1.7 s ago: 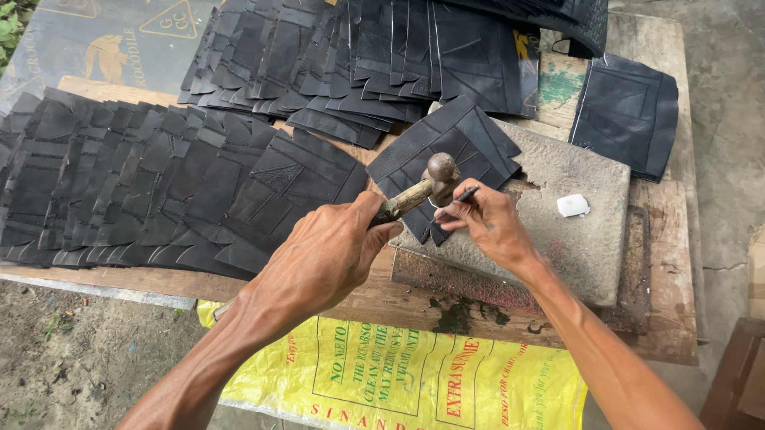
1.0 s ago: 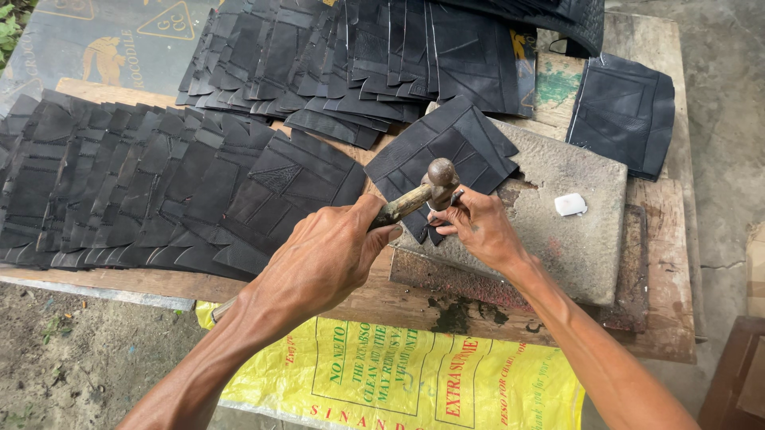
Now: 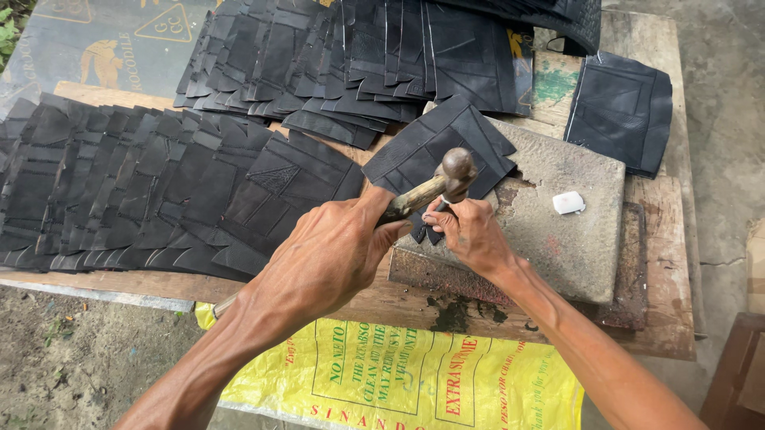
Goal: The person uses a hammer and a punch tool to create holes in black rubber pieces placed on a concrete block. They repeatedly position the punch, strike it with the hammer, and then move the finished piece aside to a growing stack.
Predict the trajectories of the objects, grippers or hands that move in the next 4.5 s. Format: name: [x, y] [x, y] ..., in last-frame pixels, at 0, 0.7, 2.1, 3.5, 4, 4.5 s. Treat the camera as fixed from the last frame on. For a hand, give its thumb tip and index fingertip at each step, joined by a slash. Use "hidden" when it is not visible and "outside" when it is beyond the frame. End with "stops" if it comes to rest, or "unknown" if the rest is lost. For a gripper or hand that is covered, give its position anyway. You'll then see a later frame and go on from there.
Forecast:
ball-peen hammer with wooden handle: [409, 201] [425, 201] [405, 202] [389, 205] [402, 200] [407, 206]
thin metal punch: [441, 209] hidden [449, 208] [454, 214] stops
left hand: [402, 227]/[379, 219] [419, 218]/[396, 220] [394, 230]/[380, 213] [378, 234]/[354, 238] [392, 231]/[370, 226] [396, 233]/[378, 217]
right hand: [430, 212]/[432, 217] [429, 214]/[432, 216] [440, 209]/[437, 209] [445, 219]/[442, 223] stops

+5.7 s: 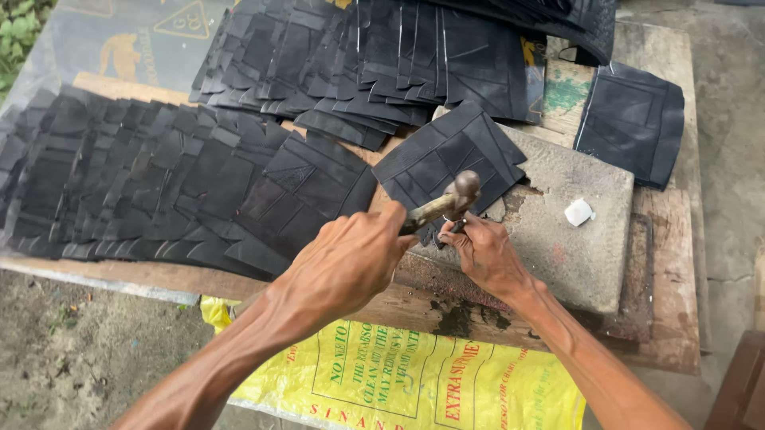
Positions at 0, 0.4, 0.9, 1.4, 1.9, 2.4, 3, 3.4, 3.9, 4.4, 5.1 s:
ball-peen hammer with wooden handle: [427, 213] [415, 216] [451, 198] [420, 215] [420, 212] [469, 177] [365, 210] [366, 171] [354, 126] [375, 109] [367, 135]
thin metal punch: [458, 226] [467, 214] [468, 213] [468, 213] [459, 217] [487, 194] [521, 166] [530, 174] [519, 218] [462, 212] [456, 213]
black patterned rubber piece: [449, 162] [449, 162] [449, 162] [449, 162] [449, 162] [449, 162] [448, 171] [431, 182] [406, 174] [413, 157] [411, 151]
left hand: [411, 237]/[385, 241] [402, 242]/[376, 241] [438, 232]/[414, 217] [403, 246]/[379, 240] [406, 241]/[384, 235] [456, 225]/[430, 192] [377, 229]/[368, 236] [377, 199]/[362, 195] [341, 148]/[342, 129] [354, 133]/[360, 113] [377, 155]/[351, 165]
right hand: [441, 232]/[445, 230] [453, 217]/[447, 216] [453, 225]/[453, 230] [453, 217]/[449, 217] [450, 218]/[445, 219] [448, 225]/[443, 219] [515, 152]/[520, 158] [523, 166]/[519, 176] [511, 217]/[503, 215] [454, 214]/[448, 217] [454, 217]/[443, 221]

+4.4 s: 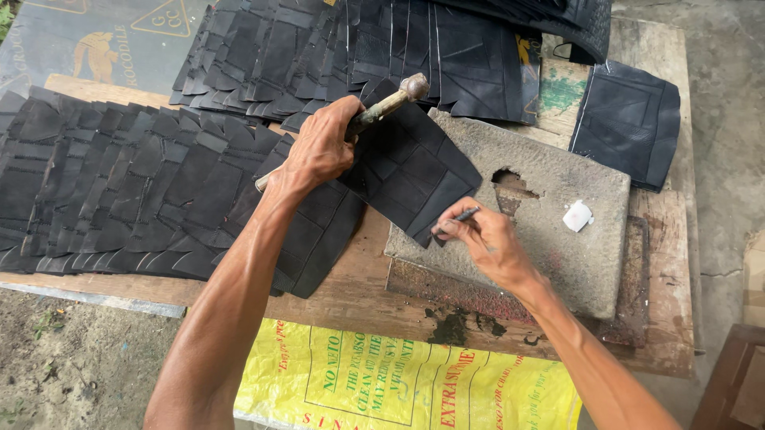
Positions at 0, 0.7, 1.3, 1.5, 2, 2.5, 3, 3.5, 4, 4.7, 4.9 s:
ball-peen hammer with wooden handle: [368, 116] [358, 147] [402, 220] [407, 232] [459, 222] [425, 230] [400, 215] stops
thin metal punch: [457, 220] [451, 221] [445, 221] hidden hidden hidden [457, 202] [453, 204] [453, 205] hidden hidden
left hand: [347, 140]/[353, 120] [369, 167]/[342, 177] [399, 248]/[363, 249] [408, 256]/[372, 253] [453, 264]/[435, 220] [420, 252]/[392, 246] [389, 241]/[361, 245] [391, 241]/[360, 246] stops
right hand: [449, 223]/[443, 226] [448, 225]/[438, 229] [432, 229]/[430, 230] [435, 229]/[431, 232] [433, 243]/[435, 229] [432, 234]/[429, 231] [442, 211]/[439, 212] [442, 211]/[439, 219] [440, 212]/[433, 209] stops

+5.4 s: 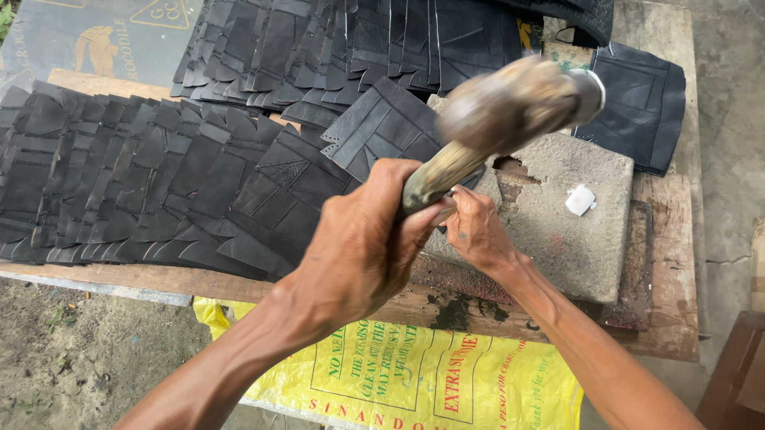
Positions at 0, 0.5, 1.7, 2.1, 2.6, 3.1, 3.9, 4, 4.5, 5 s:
ball-peen hammer with wooden handle: [440, 172] [398, 198] [408, 200] [431, 181] [411, 203] [412, 204] [427, 207] [420, 207] [388, 212] [379, 198]
left hand: [438, 208]/[418, 196] [387, 228]/[362, 233] [399, 229]/[367, 230] [444, 206]/[420, 195] [399, 231]/[368, 232] [398, 234]/[368, 235] [414, 230]/[392, 228] [400, 236]/[376, 237] [379, 234]/[355, 236] [368, 224]/[344, 228]
right hand: [443, 200]/[444, 207] [449, 203]/[445, 210] [438, 209]/[435, 213] [440, 211]/[440, 210] [447, 202]/[444, 208] [444, 205]/[438, 207] [440, 209]/[436, 212] [441, 205]/[440, 212] [459, 206]/[455, 209] [442, 206]/[439, 209]

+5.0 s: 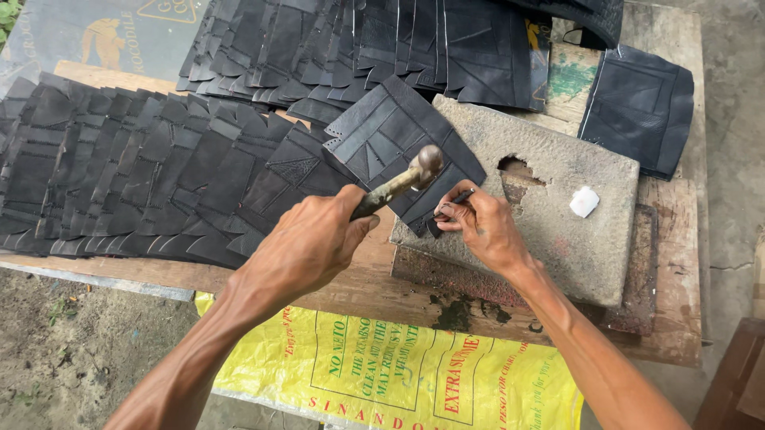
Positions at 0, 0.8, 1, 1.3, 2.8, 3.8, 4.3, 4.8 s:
ball-peen hammer with wooden handle: [382, 195] [407, 196] [414, 198] [435, 193] [390, 200] [400, 201] [425, 193] [447, 198]
left hand: [372, 221]/[347, 224] [396, 228]/[364, 228] [407, 229]/[373, 225] [423, 230]/[395, 218] [376, 232]/[353, 233] [388, 233]/[359, 238] [418, 227]/[390, 219] [445, 220]/[418, 211]
right hand: [445, 204]/[442, 207] [440, 204]/[438, 205] [442, 202]/[440, 206] [443, 204]/[444, 212] [451, 214]/[445, 221] [453, 220]/[443, 222] [444, 219]/[443, 221] [452, 218]/[445, 220]

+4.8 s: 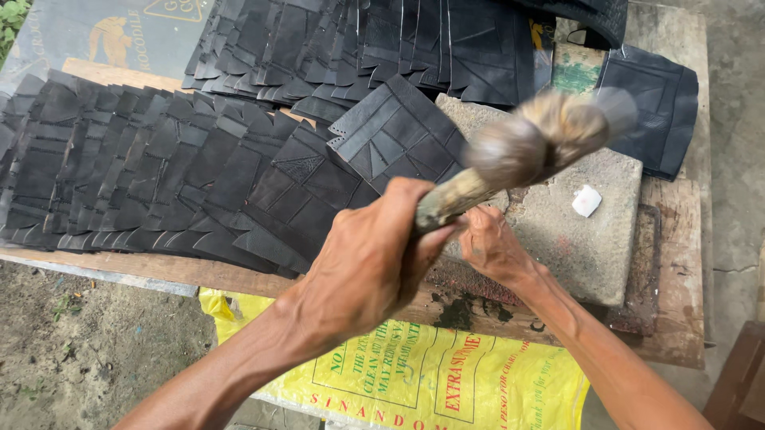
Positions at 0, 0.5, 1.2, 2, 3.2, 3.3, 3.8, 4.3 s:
ball-peen hammer with wooden handle: [454, 197] [421, 198] [433, 194] [421, 201] [350, 270] [333, 274] [339, 263] [339, 263]
thin metal punch: [459, 211] [461, 207] [454, 215] [457, 208] [489, 197] [506, 190] [518, 179] [582, 154]
black patterned rubber piece: [405, 146] [405, 146] [405, 146] [405, 146] [405, 146] [405, 146] [430, 144] [536, 116]
left hand: [451, 220]/[424, 210] [413, 230]/[380, 228] [422, 225]/[390, 223] [403, 235]/[373, 233] [342, 289]/[338, 267] [333, 292]/[327, 266] [362, 160]/[343, 121] [386, 105]/[371, 62]
right hand: [457, 218]/[450, 220] [451, 210]/[446, 213] [445, 216]/[443, 219] [448, 210]/[445, 212] [482, 188]/[476, 201] [497, 182]/[485, 189] [459, 212]/[499, 166] [557, 159]/[563, 146]

